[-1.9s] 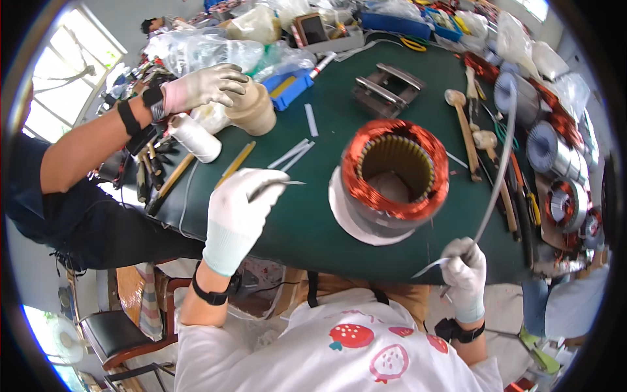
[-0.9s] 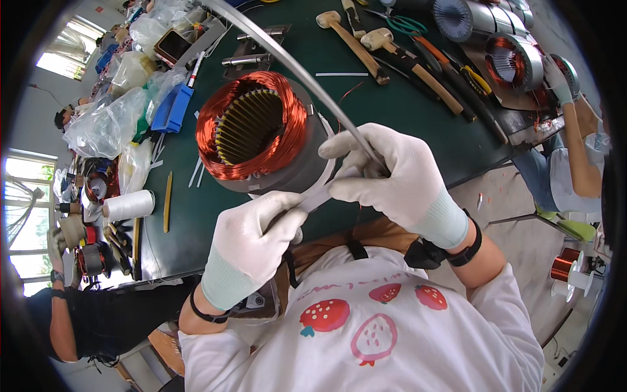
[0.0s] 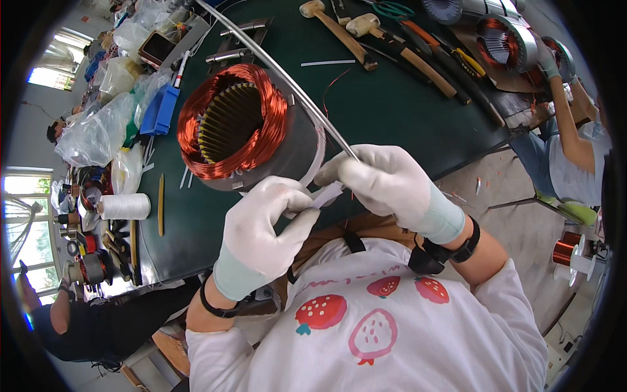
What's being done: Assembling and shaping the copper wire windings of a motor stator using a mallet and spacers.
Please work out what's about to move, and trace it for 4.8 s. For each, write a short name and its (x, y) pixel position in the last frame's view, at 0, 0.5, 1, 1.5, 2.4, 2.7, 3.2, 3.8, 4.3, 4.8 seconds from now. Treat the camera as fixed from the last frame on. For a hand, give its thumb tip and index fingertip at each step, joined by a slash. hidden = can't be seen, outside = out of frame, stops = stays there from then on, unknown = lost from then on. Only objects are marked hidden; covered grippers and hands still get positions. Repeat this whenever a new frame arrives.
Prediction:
motor stator with copper windings: (245, 129) (245, 129) (245, 129) (245, 129) (241, 121) (243, 113) (237, 122) (246, 130) (253, 136) (231, 117)
long thin metal rod: (304, 100) (357, 103) (368, 99) (400, 123) (375, 173) (389, 148) (362, 140) (328, 135) (362, 163) (340, 132)
white insulation paper strips: (326, 195) (326, 200) (351, 219) (261, 184) (279, 151) (307, 116) (303, 119) (306, 142) (353, 172) (291, 114)
left hand: (310, 214)/(305, 210) (314, 210)/(309, 199) (347, 227)/(333, 218) (250, 201)/(245, 198) (276, 176)/(273, 169) (294, 150)/(295, 138) (291, 152)/(286, 138) (237, 83)/(248, 66) (236, 89)/(249, 70) (284, 140)/(279, 130)
right hand: (334, 186)/(332, 185) (335, 196)/(330, 185) (357, 216)/(357, 207) (456, 186)/(435, 165) (469, 227)/(442, 194) (472, 200)/(445, 164) (445, 164)/(414, 144) (387, 153)/(365, 144) (381, 167)/(369, 175) (369, 144)/(361, 136)

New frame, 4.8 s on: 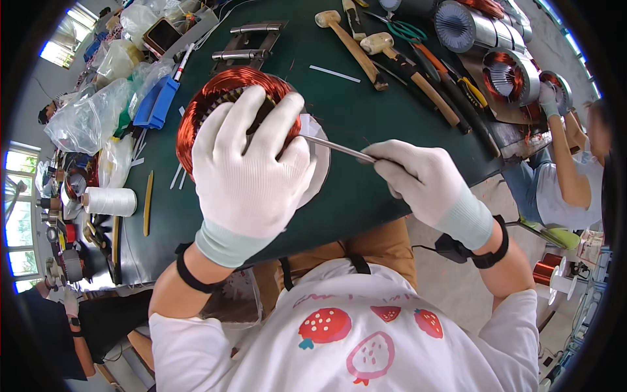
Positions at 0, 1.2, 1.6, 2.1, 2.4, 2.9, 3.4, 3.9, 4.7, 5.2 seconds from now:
motor stator with copper windings: (243, 122) (238, 132) (240, 130) (255, 143) (249, 139) (238, 124) (245, 129) (243, 131) (259, 155) (233, 133)
long thin metal rod: (353, 153) (347, 164) (330, 155) (356, 177) (336, 173) (375, 190) (346, 212) (337, 173) (357, 191) (332, 156)
white insulation paper strips: (310, 129) (307, 141) (314, 136) (346, 177) (326, 164) (294, 165) (288, 184) (316, 151) (354, 211) (310, 140)
left hand: (297, 155)/(296, 145) (292, 165)/(292, 155) (306, 163)/(303, 153) (235, 94)/(254, 72) (232, 85)/(247, 64) (269, 186)/(277, 179) (259, 204)/(266, 191) (305, 179)/(301, 171) (239, 103)/(259, 81) (291, 170)/(293, 157)
right hand: (381, 168)/(372, 159) (429, 209)/(386, 172) (388, 186)/(350, 154) (398, 200)/(359, 168) (376, 206)/(343, 173) (420, 223)/(394, 193) (414, 249)/(375, 218) (404, 206)/(358, 174) (364, 209)/(338, 185) (384, 184)/(349, 154)

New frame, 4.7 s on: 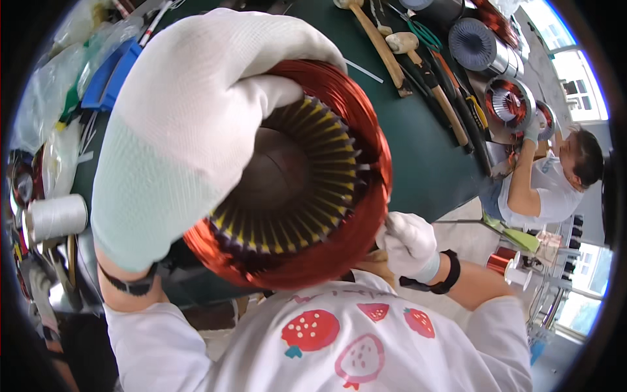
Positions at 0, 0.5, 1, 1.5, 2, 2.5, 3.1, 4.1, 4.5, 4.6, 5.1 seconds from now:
motor stator with copper windings: (289, 174) (264, 142) (261, 146) (269, 141) (265, 142) (266, 136) (284, 154) (285, 166) (287, 153) stops
long thin metal rod: (384, 214) (377, 180) (381, 257) (396, 219) (380, 195) (458, 167) (433, 139) (395, 176) (397, 200) (383, 205) (380, 193)
white insulation paper strips: (381, 235) (373, 166) (304, 237) (362, 182) (369, 168) (367, 165) (369, 221) (364, 252) (341, 188) (343, 173) (364, 163)
left hand: (271, 94)/(309, 66) (339, 200)/(355, 189) (250, 245)/(282, 242) (319, 215)/(340, 201) (326, 196)/(354, 192) (329, 193)/(352, 189) (349, 234)/(367, 216) (340, 274)/(360, 274) (313, 209)/(328, 214) (319, 200)/(335, 204) (331, 197)/(360, 196)
right hand: (384, 230)/(371, 209) (418, 211)/(399, 182) (433, 275)/(416, 256) (458, 257)/(433, 229) (446, 239)/(413, 203) (467, 205)/(452, 183) (392, 198)/(378, 199) (376, 243)/(366, 250) (434, 228)/(416, 198) (434, 243)/(415, 210) (427, 223)/(401, 191)

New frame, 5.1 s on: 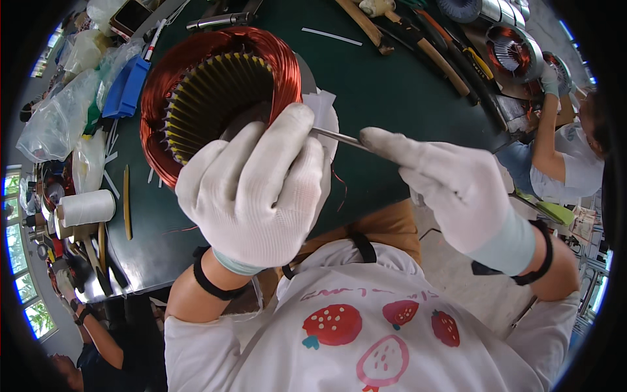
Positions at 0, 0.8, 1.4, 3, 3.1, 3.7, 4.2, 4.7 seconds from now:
motor stator with copper windings: (225, 106) (238, 132) (206, 94) (222, 117) (219, 120) (235, 125) (229, 119) (231, 115)
long thin metal rod: (348, 140) (385, 170) (394, 165) (337, 135) (336, 138) (347, 140) (339, 117) (416, 152)
white insulation paper strips: (320, 110) (379, 185) (292, 108) (308, 148) (307, 151) (327, 152) (306, 121) (276, 168)
left hand: (296, 150)/(316, 141) (226, 39)/(247, 19) (281, 143)/(285, 128) (220, 52)/(229, 21) (221, 59)/(233, 27) (210, 44)/(215, 37) (187, 56)/(191, 39) (241, 200)/(246, 185)
right hand: (414, 171)/(372, 134) (385, 181)/(359, 155) (441, 201)/(413, 185) (418, 165)/(369, 129) (415, 166)/(367, 130) (395, 162)/(363, 132) (399, 144)/(359, 110) (461, 187)/(437, 158)

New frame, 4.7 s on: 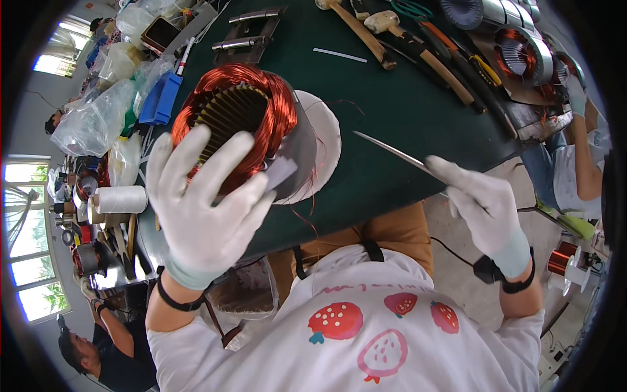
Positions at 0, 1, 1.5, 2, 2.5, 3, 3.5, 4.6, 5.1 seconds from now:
motor stator with copper windings: (243, 129) (247, 124) (247, 127) (256, 141) (256, 134) (266, 138) (246, 126) (252, 130) (244, 127)
long thin metal rod: (409, 160) (373, 173) (351, 140) (375, 160) (355, 140) (323, 117) (437, 177) (352, 146) (331, 139)
white insulation paper strips: (279, 171) (333, 143) (354, 115) (386, 150) (332, 119) (300, 97) (296, 147) (350, 155) (316, 137)
left hand: (252, 197)/(253, 183) (292, 167)/(297, 165) (309, 160)/(309, 147) (254, 85)/(269, 59) (236, 68)/(256, 55) (246, 93)/(257, 64) (269, 185)/(278, 172) (248, 65)/(257, 50) (275, 163)/(276, 135)
right hand: (455, 192)/(428, 164) (447, 222)/(401, 171) (416, 178)/(368, 144) (413, 174)/(371, 145) (393, 160)/(355, 130) (387, 154)/(345, 118) (466, 217)/(448, 185) (401, 183)/(357, 148) (382, 182)/(342, 141)

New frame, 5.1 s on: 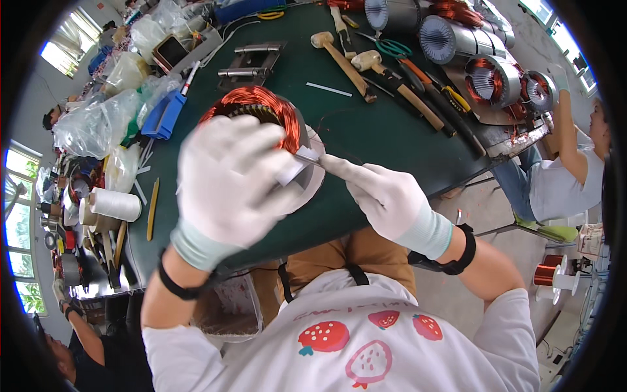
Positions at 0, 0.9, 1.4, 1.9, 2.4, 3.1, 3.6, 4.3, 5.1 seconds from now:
motor stator with copper windings: (255, 127) (255, 127) (255, 127) (250, 146) (253, 150) (269, 165) stops
long thin metal rod: (313, 163) (313, 78) stops
white insulation paper strips: (299, 165) (176, 124) (176, 124) (176, 124) (176, 124) hidden hidden hidden hidden
mallet with black-taped wooden handle: (400, 86) (400, 86) (400, 86) (400, 86) (400, 86) (384, 74) (390, 101) (360, 168) (317, 192)
black tape-wrapped wooden stick: (460, 125) (460, 125) (460, 125) (460, 125) (440, 107) outside (281, 11) (267, 54) (299, 56)
left hand: (270, 171)/(274, 146) (194, 190)/(178, 161) (166, 165)/(165, 137) (246, 205)/(242, 189) (247, 210)/(239, 194) outside/(262, 27) (233, 3)/(275, 17) (217, 64)/(259, 39) (219, 54)/(286, 33)
right hand: (358, 193)/(324, 156) (339, 137)/(321, 107) (375, 140)/(365, 118) (415, 125)/(414, 108) (441, 120)/(447, 104) (396, 70)/(394, 45) (387, 113)/(378, 108) (365, 176)/(351, 177) (322, 219)/(314, 195)

